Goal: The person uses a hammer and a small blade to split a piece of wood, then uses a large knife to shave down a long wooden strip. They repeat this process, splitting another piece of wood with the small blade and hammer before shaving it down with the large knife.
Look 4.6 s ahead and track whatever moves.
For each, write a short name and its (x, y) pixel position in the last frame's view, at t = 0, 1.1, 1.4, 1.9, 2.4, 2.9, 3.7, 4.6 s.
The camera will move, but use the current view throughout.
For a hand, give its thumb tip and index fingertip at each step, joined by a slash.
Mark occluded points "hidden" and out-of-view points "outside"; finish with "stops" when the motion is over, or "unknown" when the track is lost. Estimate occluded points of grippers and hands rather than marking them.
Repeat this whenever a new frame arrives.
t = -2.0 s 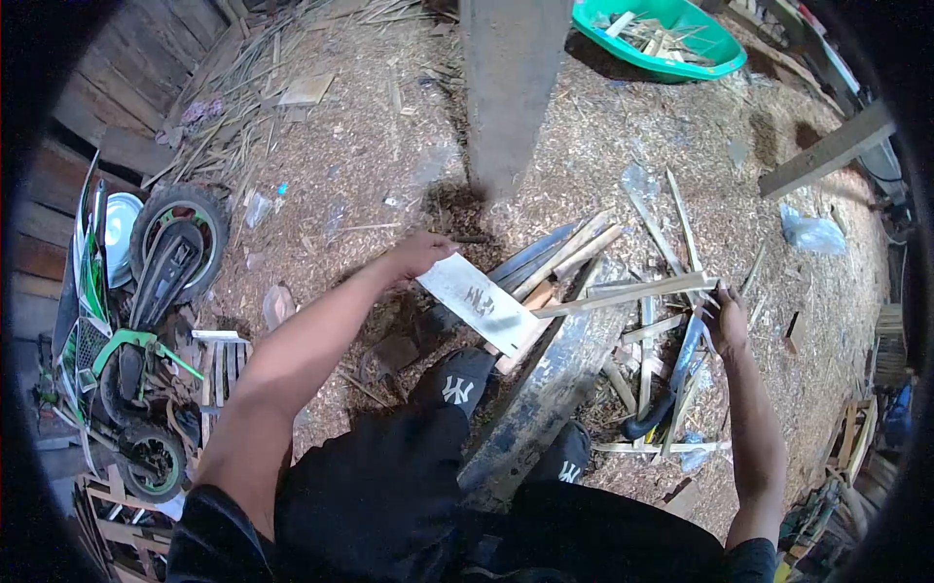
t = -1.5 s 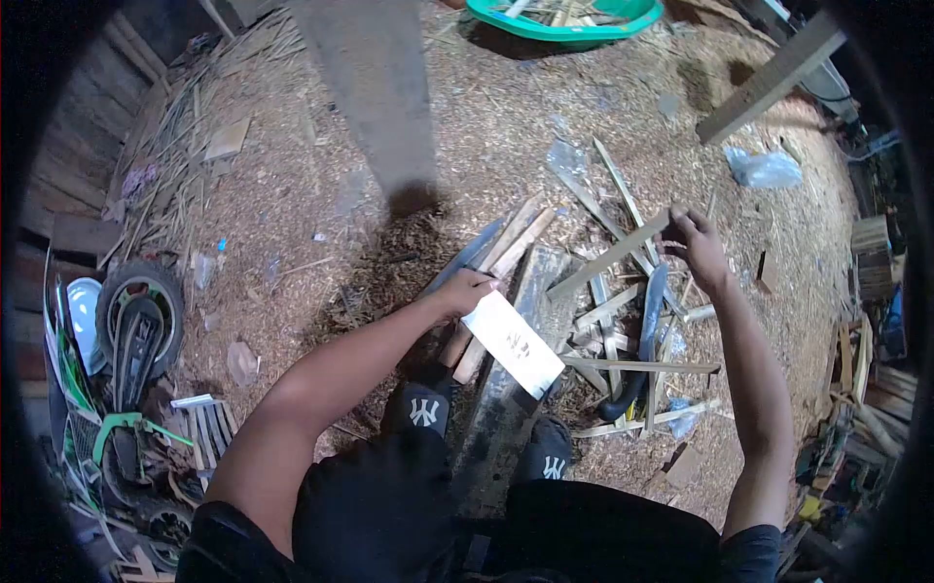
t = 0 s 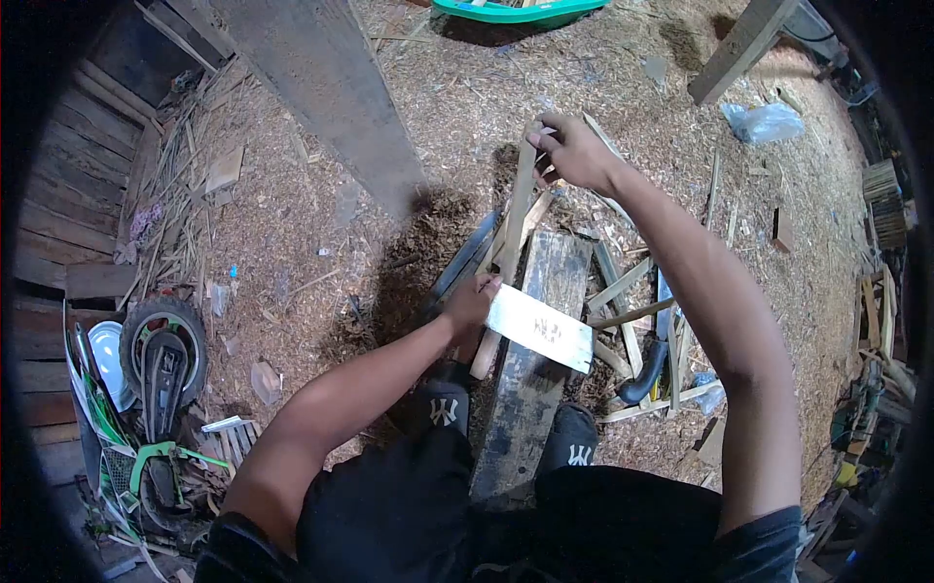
white wooden board with attached stick leg: (540, 328) (548, 307) (550, 305) (552, 306) (552, 307) (552, 308) (552, 308) (557, 301)
thin flat wooden strip: (518, 207) (506, 193) (538, 195) (506, 189) (479, 192) (519, 191) (523, 189) (506, 184)
left hand: (500, 278)/(503, 286) (497, 266)/(500, 276) (503, 263)/(503, 269) (503, 264)/(501, 274) (504, 263)/(499, 272) (506, 258)/(498, 272) (509, 258)/(501, 272) (514, 258)/(505, 261)
right hand: (529, 136)/(532, 143) (639, 277)/(650, 267) (626, 253)/(632, 245) (630, 250)/(632, 248) (631, 251)/(634, 250) (630, 252)/(631, 251) (597, 301)/(601, 298) (606, 295)/(606, 289)

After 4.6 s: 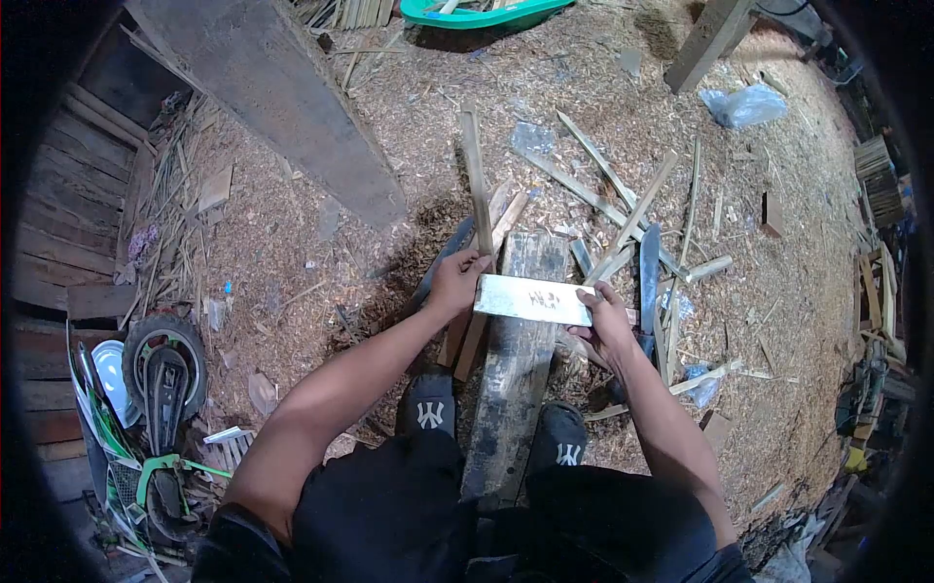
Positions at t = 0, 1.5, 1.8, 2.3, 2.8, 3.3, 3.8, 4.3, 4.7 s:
thin flat wooden strip: (477, 188) (481, 194) (483, 194) (492, 193) (500, 192) (486, 190) stops
left hand: (488, 260)/(481, 263) (486, 270)/(482, 275) (486, 271)/(480, 276) (494, 278)/(487, 275) (492, 275)/(487, 273) (492, 270)/(489, 273) stops

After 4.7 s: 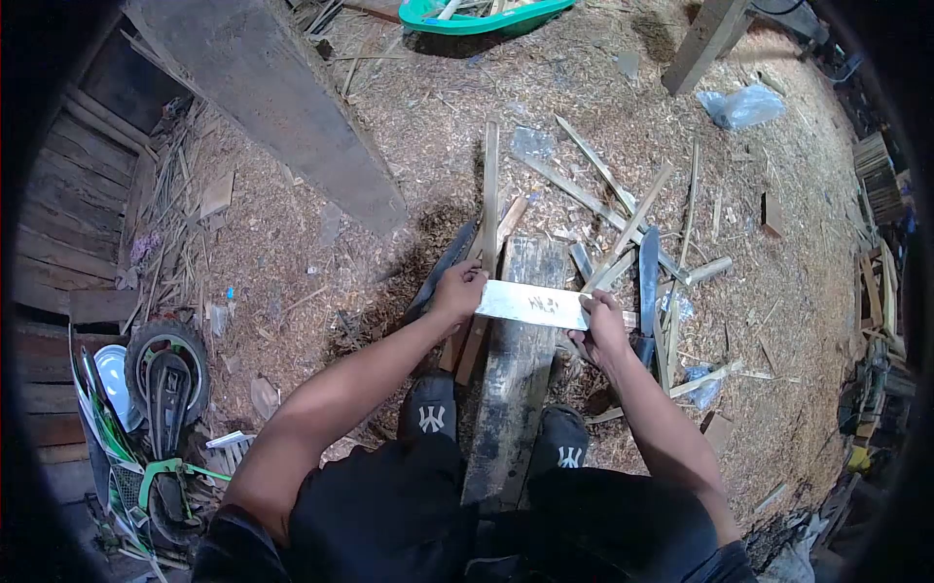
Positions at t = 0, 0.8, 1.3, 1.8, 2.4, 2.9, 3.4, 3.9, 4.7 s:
white wooden board with attached stick leg: (536, 305) (537, 304) (537, 303) (536, 303) (535, 303) (541, 305) (542, 301) (542, 300) (542, 286)
thin flat wooden strip: (490, 197) (474, 197) (505, 199) (519, 203) (504, 196) (486, 198) (504, 204) (507, 202) (510, 189)
left hand: (485, 275)/(481, 268) (481, 275)/(482, 277) (484, 275)/(484, 276) (487, 279)/(484, 274) (487, 278)/(482, 265) (486, 277)/(481, 268) (480, 285)/(484, 273) (481, 280)/(489, 274) (486, 234)/(496, 244)
right hand: (585, 298)/(588, 291) (586, 297)/(586, 291) (586, 297)/(587, 292) (588, 298)/(587, 291) (586, 296)/(588, 291) (592, 297)/(595, 290) (589, 293)/(591, 285) (589, 292)/(587, 286) (597, 274)/(606, 262)

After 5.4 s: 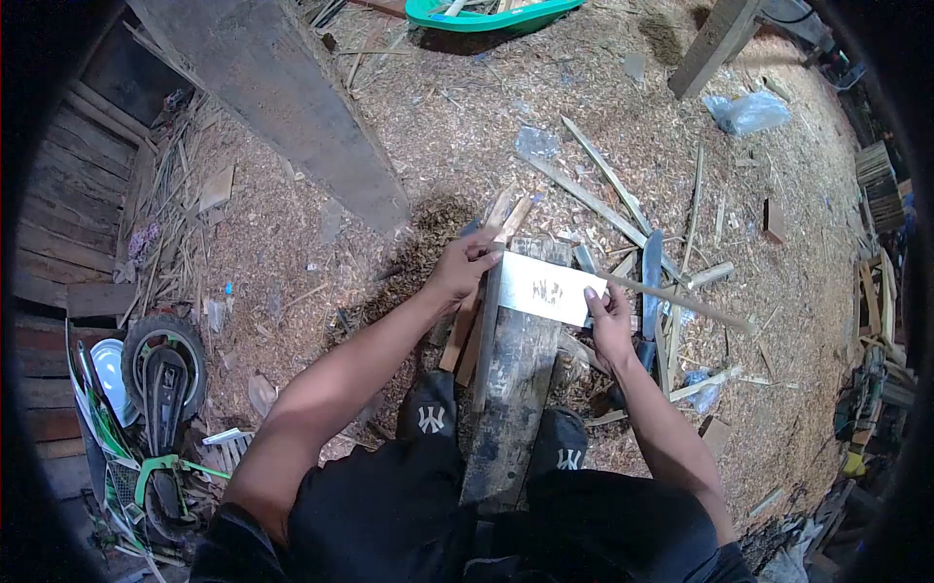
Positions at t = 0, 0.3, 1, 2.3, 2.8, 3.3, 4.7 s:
white wooden board with attached stick leg: (550, 290) (552, 285) (548, 268) stops
thin flat wooden strip: (487, 329) (487, 314) (483, 309) (485, 304) (486, 331) (492, 338) (502, 343)
left hand: (501, 255)/(506, 244) (503, 248)/(505, 243) (498, 237)/(498, 236) (492, 228)/(493, 230) (492, 242)/(493, 243) (489, 249)/(493, 249) (494, 258)/(495, 251)
right hand: (589, 290)/(590, 284) (596, 286)/(596, 277) (604, 288)/(596, 279) (609, 270)/(598, 273) (609, 271)/(600, 265) (609, 266)/(602, 261) (612, 262)/(606, 254)

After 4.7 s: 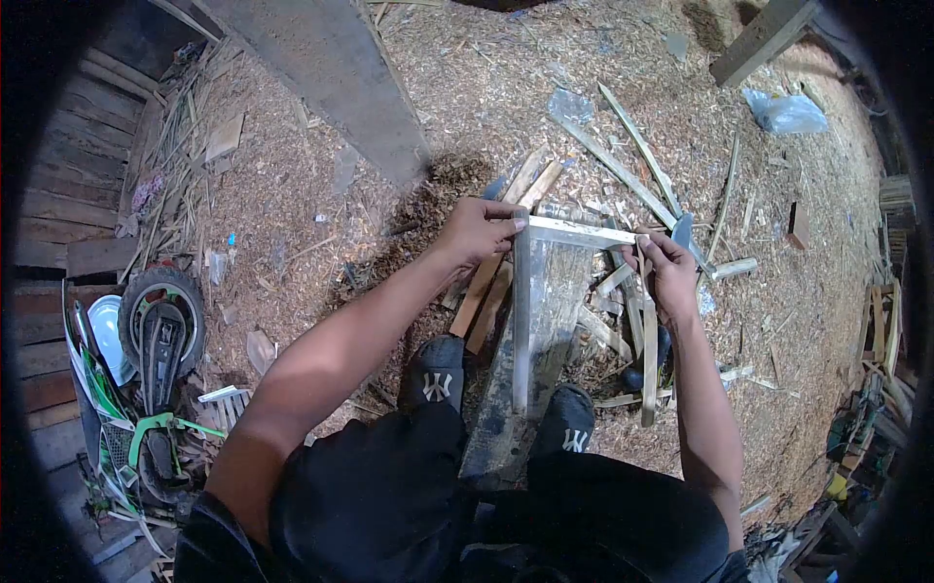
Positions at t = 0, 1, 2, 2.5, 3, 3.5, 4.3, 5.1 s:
thin flat wooden strip: (522, 313) (495, 308) (493, 304) (464, 311) (473, 304) (473, 301) (471, 291) (490, 303)
right hand: (645, 240)/(638, 231) (644, 236)/(636, 229) (616, 246)/(587, 219) (616, 248)/(590, 219) (614, 247)/(590, 221) (603, 242)/(590, 216) (619, 248)/(611, 225) (641, 267)/(627, 242)

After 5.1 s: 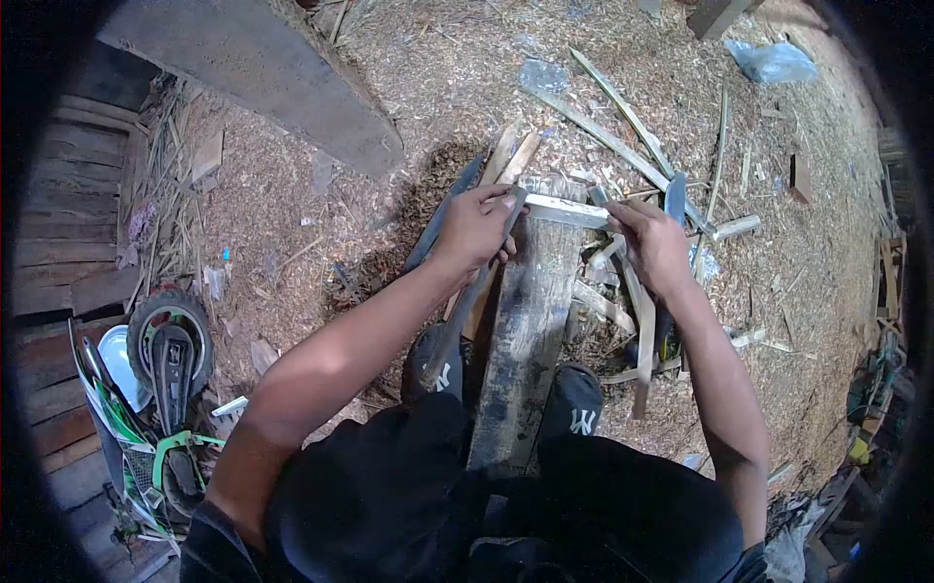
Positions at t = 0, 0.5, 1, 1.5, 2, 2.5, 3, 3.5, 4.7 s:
thin flat wooden strip: (473, 287) (472, 289) (471, 288) (464, 289) (462, 271) (464, 272) (465, 272) stops
left hand: (513, 198)/(511, 192) (511, 203)/(510, 196) (511, 203)/(509, 195) (506, 202)/(503, 192) (494, 200)/(492, 187) (497, 202)/(497, 187) stops
right hand: (631, 233)/(612, 208) (618, 223)/(611, 209) (627, 221)/(623, 207) (748, 279)/(745, 269) (735, 364)/(736, 359) (748, 344)/(751, 339) (726, 333)/(729, 339) (766, 322)/(767, 318) (768, 316)/(764, 314)

